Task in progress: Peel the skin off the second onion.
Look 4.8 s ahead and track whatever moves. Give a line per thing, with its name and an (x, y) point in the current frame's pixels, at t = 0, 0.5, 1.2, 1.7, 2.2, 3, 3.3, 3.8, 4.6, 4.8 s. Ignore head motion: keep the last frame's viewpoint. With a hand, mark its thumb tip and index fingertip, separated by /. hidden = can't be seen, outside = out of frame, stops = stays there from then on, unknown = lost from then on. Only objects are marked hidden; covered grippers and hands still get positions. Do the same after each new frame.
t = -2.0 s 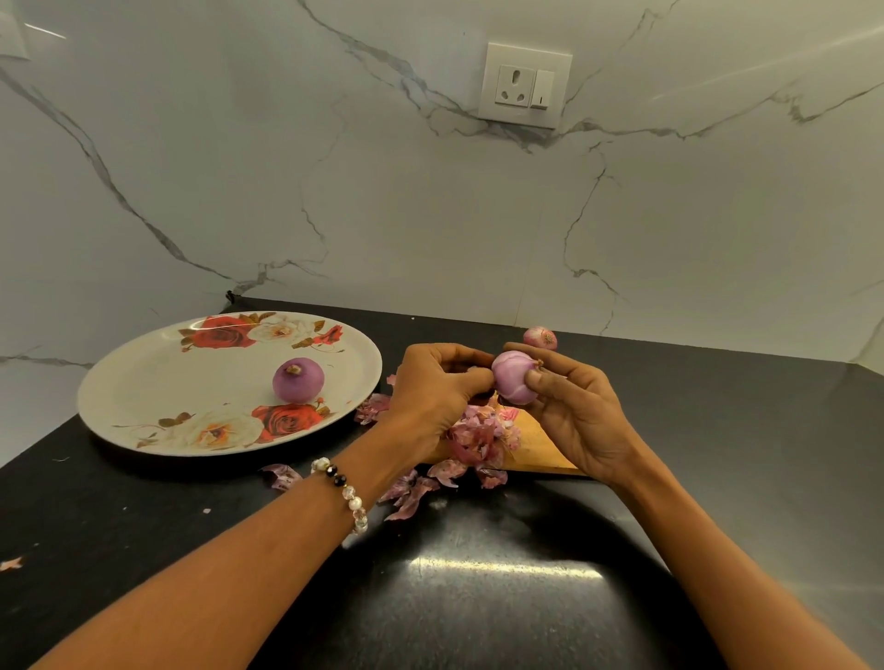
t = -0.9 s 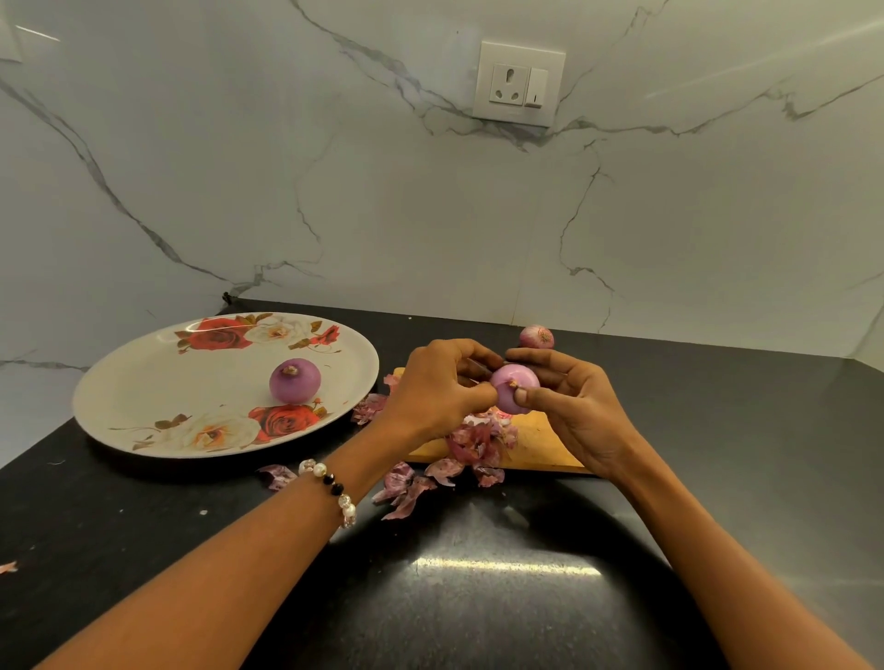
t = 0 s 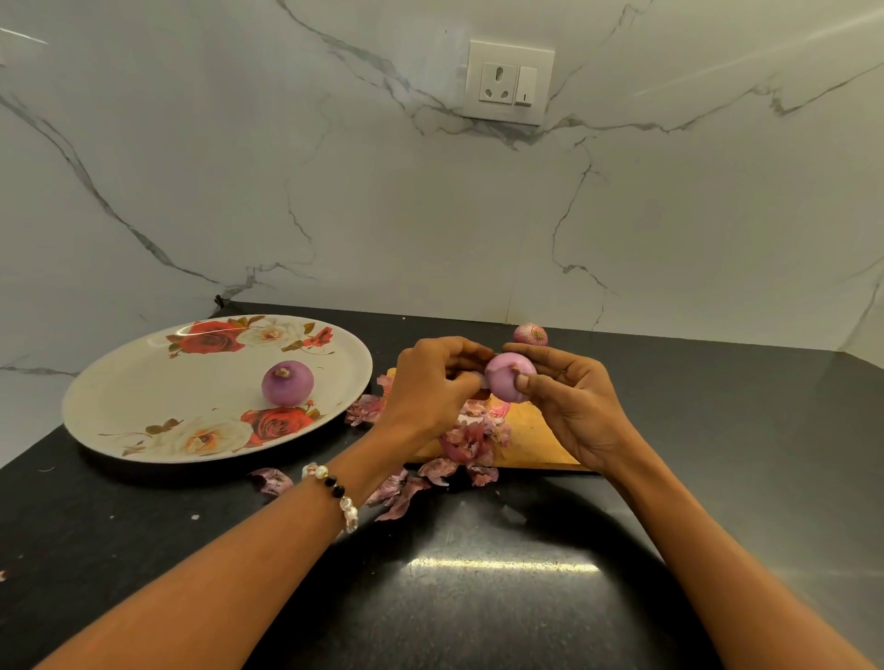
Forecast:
small purple onion: (510, 376) (512, 374) (529, 360) (512, 387) (507, 386) (507, 378) (510, 380) (508, 378) (505, 391) (505, 387)
right hand: (524, 379)/(506, 349) (527, 377)/(509, 347) (540, 357)/(524, 342) (514, 386)/(504, 356) (503, 382)/(497, 353) (513, 376)/(499, 350) (517, 379)/(502, 353) (518, 374)/(502, 349) (507, 386)/(500, 357) (503, 384)/(499, 355)

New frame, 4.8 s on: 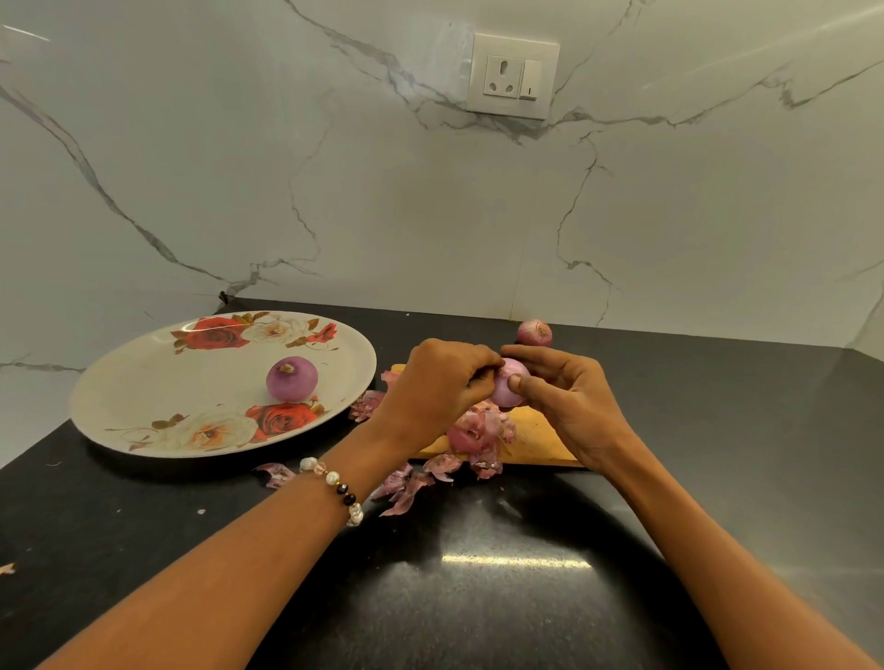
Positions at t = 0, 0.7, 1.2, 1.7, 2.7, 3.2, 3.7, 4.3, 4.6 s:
small purple onion: (510, 383) (505, 373) (507, 364) (507, 369) (517, 367) (520, 367) (512, 387) (500, 379) (510, 371)
left hand: (500, 374)/(503, 362) (485, 350)/(484, 343) (461, 344)/(480, 336) (474, 366)/(486, 343) (506, 384)/(501, 349) (478, 367)/(493, 348) (491, 377)/(496, 356) (473, 350)/(485, 342) (482, 356)/(489, 346)
right hand: (508, 380)/(504, 351) (502, 378)/(506, 344) (516, 363)/(515, 336) (523, 371)/(509, 347) (530, 363)/(513, 351) (535, 364)/(516, 351) (521, 384)/(501, 362) (507, 380)/(498, 347) (521, 373)/(506, 343)

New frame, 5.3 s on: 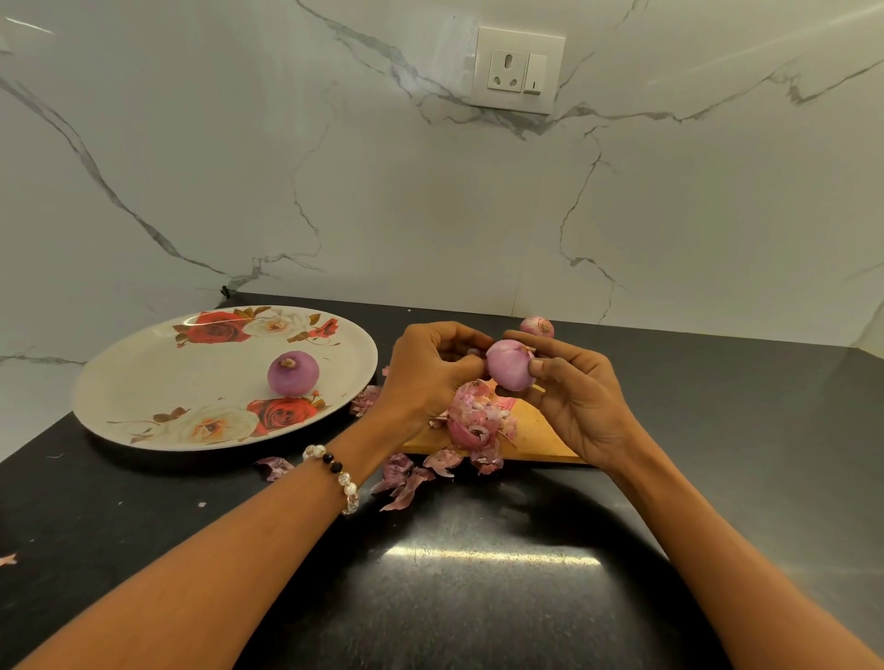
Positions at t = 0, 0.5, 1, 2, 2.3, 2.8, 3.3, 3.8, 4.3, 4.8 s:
small purple onion: (511, 365) (527, 354) (534, 360) (503, 373) (507, 367) (501, 391) (504, 379) (530, 346) (518, 363) (509, 380)
left hand: (482, 359)/(491, 343) (488, 360)/(503, 343) (480, 355)/(492, 340) (488, 355)/(492, 343) (483, 342)/(489, 331) (482, 370)/(491, 353) (483, 361)/(493, 347) (453, 354)/(466, 351) (496, 350)/(494, 331) (502, 373)/(506, 357)
right hand: (522, 365)/(508, 342) (541, 356)/(523, 338) (549, 363)/(527, 332) (513, 370)/(504, 342) (521, 367)/(510, 340) (508, 386)/(499, 360) (513, 372)/(501, 348) (532, 359)/(530, 321) (517, 383)/(509, 338) (498, 403)/(496, 351)

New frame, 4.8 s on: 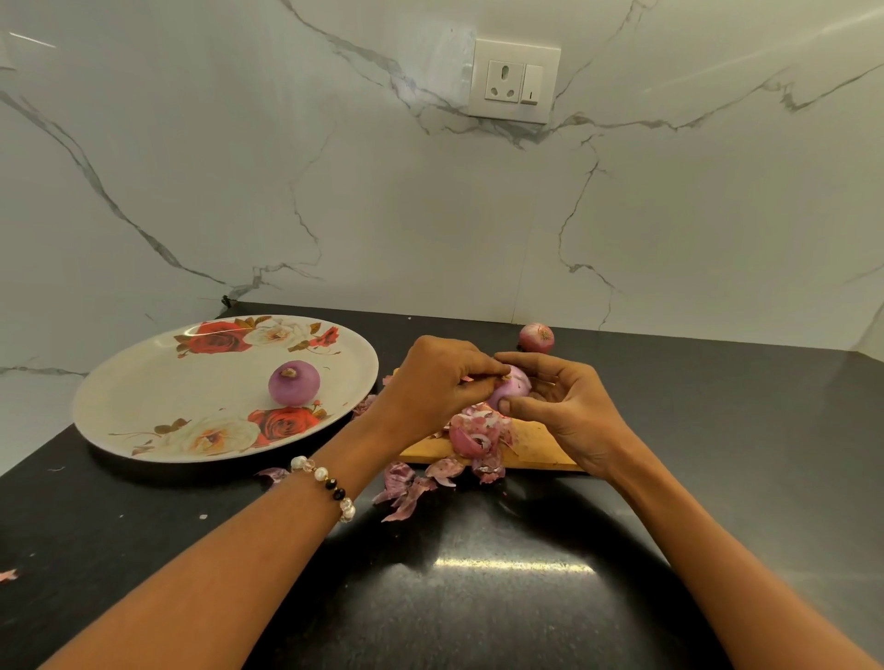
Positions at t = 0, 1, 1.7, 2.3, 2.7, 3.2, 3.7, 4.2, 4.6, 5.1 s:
small purple onion: (510, 388) (518, 366) (504, 386) (513, 370) (508, 382) (518, 372) (517, 369) (521, 373) (510, 392) (512, 384)
left hand: (503, 381)/(506, 365) (444, 345)/(453, 337) (481, 383)/(490, 360) (475, 361)/(489, 347) (496, 379)/(493, 353) (500, 358)/(501, 343) (506, 379)/(501, 341) (495, 365)/(504, 341) (496, 388)/(501, 356) (462, 351)/(479, 346)
right hand: (498, 411)/(496, 359) (522, 391)/(516, 338) (506, 410)/(500, 358) (521, 387)/(513, 345) (502, 399)/(498, 357) (522, 389)/(512, 342) (522, 378)/(513, 339) (525, 380)/(512, 352) (503, 402)/(495, 365) (509, 393)/(502, 354)

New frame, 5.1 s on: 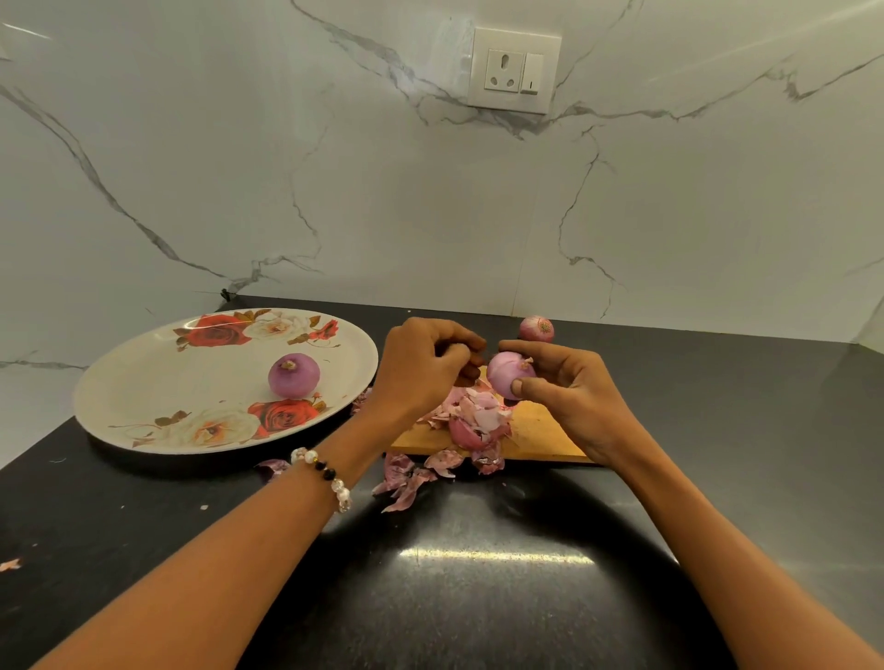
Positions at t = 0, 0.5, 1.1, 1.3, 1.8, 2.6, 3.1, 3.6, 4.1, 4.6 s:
small purple onion: (511, 376) (503, 387) (506, 374) (506, 365) (509, 373) (520, 355) (512, 376) (503, 375) (503, 375) (510, 373)
left hand: (461, 343)/(479, 338) (491, 378)/(496, 343) (493, 363)/(493, 330) (461, 341)/(473, 324) (487, 367)/(489, 347) (478, 351)/(495, 340) (501, 365)/(491, 349) (491, 371)/(493, 339) (467, 357)/(481, 351) (487, 361)/(485, 357)
right hand: (508, 385)/(501, 346) (501, 408)/(493, 350) (505, 398)/(504, 337) (506, 391)/(511, 330) (510, 395)/(505, 344) (530, 368)/(512, 333) (519, 393)/(501, 349) (499, 398)/(496, 349) (505, 391)/(499, 347) (497, 398)/(497, 348)

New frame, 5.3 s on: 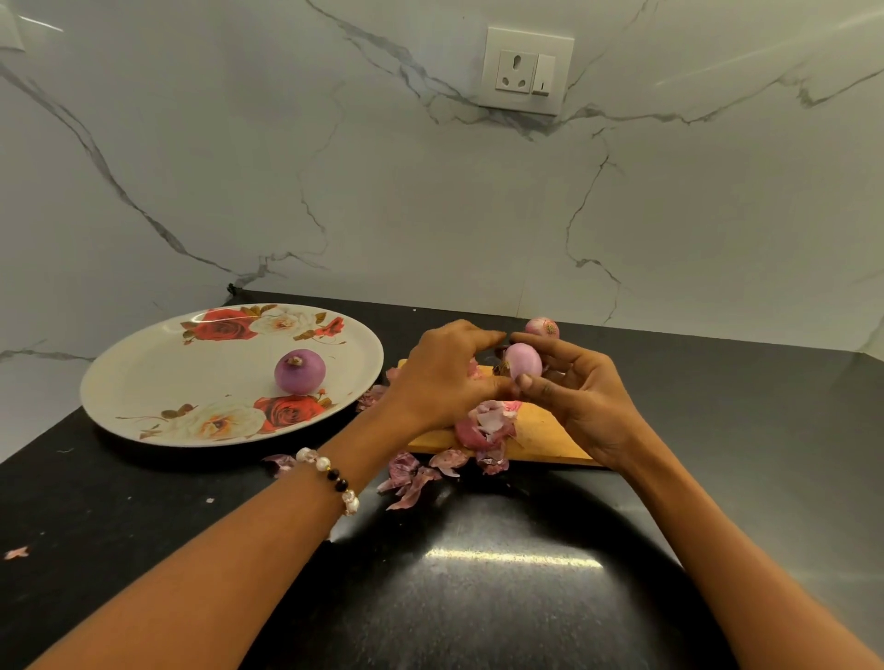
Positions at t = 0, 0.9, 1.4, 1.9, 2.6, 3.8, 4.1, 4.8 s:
small purple onion: (522, 365) (525, 359) (529, 354) (518, 365) (521, 367) (516, 369) (536, 350) (516, 373)
left hand: (517, 379)/(506, 329) (501, 352)/(501, 367) (520, 357)/(513, 321) (503, 359)/(499, 346) (496, 356)/(500, 346) (481, 352)/(487, 361) (491, 332)/(484, 359) (496, 368)/(489, 381)
right hand: (519, 380)/(511, 341) (523, 385)/(524, 331) (535, 359)/(520, 335) (515, 381)/(512, 340) (520, 387)/(517, 342) (516, 388)/(511, 342) (549, 365)/(525, 336) (518, 397)/(511, 348)

